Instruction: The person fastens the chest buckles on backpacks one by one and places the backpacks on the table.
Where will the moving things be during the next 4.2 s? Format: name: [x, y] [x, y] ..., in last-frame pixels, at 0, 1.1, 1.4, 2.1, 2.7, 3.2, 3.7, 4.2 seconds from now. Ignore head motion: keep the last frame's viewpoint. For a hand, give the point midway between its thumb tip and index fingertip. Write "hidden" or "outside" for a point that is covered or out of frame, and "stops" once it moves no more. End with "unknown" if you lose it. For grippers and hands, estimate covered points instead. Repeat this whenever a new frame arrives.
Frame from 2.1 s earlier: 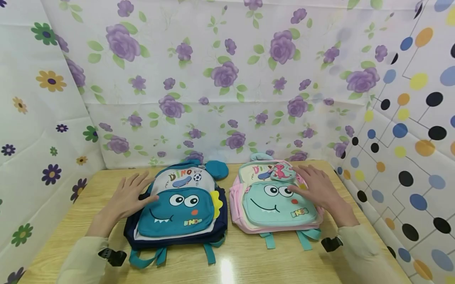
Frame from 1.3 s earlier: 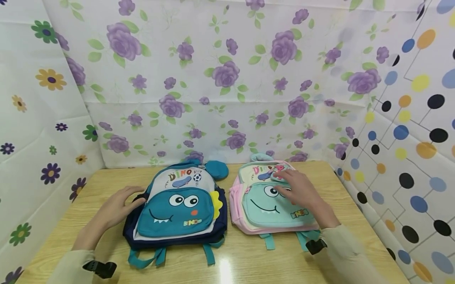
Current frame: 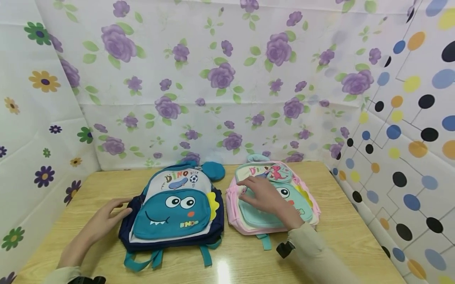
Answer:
navy and teal dinosaur backpack: [174, 207] [174, 207] [174, 207] [174, 208] [172, 207] [165, 207] [160, 205] [156, 201]
left hand: [133, 201] [131, 205] [132, 205] [134, 204] [134, 201] [128, 195] [122, 185] [122, 176]
right hand: [236, 189] [211, 199] [208, 201] [205, 204] [204, 205] [199, 208] [196, 208] [192, 210]

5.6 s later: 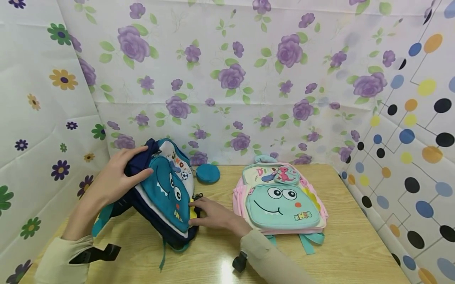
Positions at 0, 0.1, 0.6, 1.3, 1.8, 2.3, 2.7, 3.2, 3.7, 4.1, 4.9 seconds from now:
navy and teal dinosaur backpack: [160, 195] [160, 194] [163, 194] [168, 194] [170, 194] [172, 194] [174, 195] [178, 194] [179, 195] [182, 196] [190, 196]
left hand: [150, 157] [152, 157] [165, 155] [177, 157] [181, 157] [188, 156] [195, 157] [199, 156] [203, 157] [208, 159] [220, 164]
right hand: [187, 210] [186, 211] [176, 215] [190, 200] [194, 187] [197, 177] [203, 169] [208, 163] [210, 161] [214, 161] [220, 163]

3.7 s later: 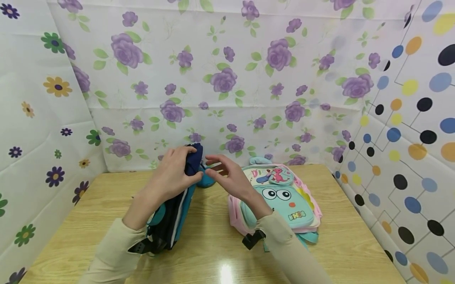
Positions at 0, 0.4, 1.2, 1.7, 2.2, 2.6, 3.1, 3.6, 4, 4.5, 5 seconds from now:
navy and teal dinosaur backpack: [173, 198] [176, 198] [184, 198] [190, 198] [194, 199] [195, 200] [199, 202] [196, 204] [191, 206] [189, 207] [186, 208]
left hand: [197, 160] [201, 161] [214, 166] [224, 171] [213, 172] [196, 178] [170, 195] [157, 199] [149, 204] [148, 208] [147, 208]
right hand: [204, 164] [207, 163] [214, 165] [223, 168] [231, 172] [234, 175] [239, 182] [237, 188] [234, 195] [228, 199] [223, 203]

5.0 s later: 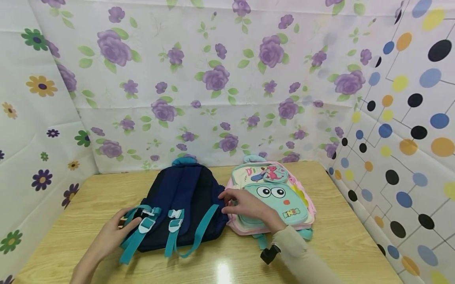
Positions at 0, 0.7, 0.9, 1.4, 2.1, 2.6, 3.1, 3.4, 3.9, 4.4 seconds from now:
left hand: [139, 210] [137, 208] [135, 207] [134, 201] [135, 197] [137, 197] [142, 198] [143, 199] [139, 199] [148, 207]
right hand: [218, 203] [216, 206] [218, 203] [212, 200] [200, 201] [191, 202] [183, 205] [178, 208] [174, 211] [173, 214]

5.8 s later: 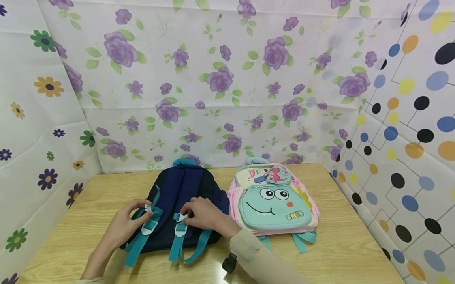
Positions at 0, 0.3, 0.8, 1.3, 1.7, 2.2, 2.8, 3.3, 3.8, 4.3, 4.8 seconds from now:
left hand: [152, 205] [154, 203] [156, 204] [156, 206] [157, 203] [153, 202] [153, 201] [160, 202] [165, 204] [169, 207] [170, 208]
right hand: [182, 214] [181, 214] [173, 216] [170, 213] [175, 202] [180, 196] [182, 197] [178, 198] [176, 201] [175, 205] [174, 208]

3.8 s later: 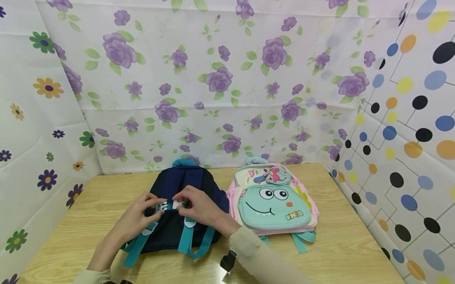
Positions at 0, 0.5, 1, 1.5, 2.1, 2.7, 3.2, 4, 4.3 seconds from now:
left hand: [165, 205] [168, 208] [169, 209] [169, 206] [172, 207] [175, 205] [181, 201] [198, 199] [205, 201]
right hand: [175, 202] [174, 205] [174, 208] [174, 208] [175, 209] [188, 203] [199, 198] [225, 192] [233, 191]

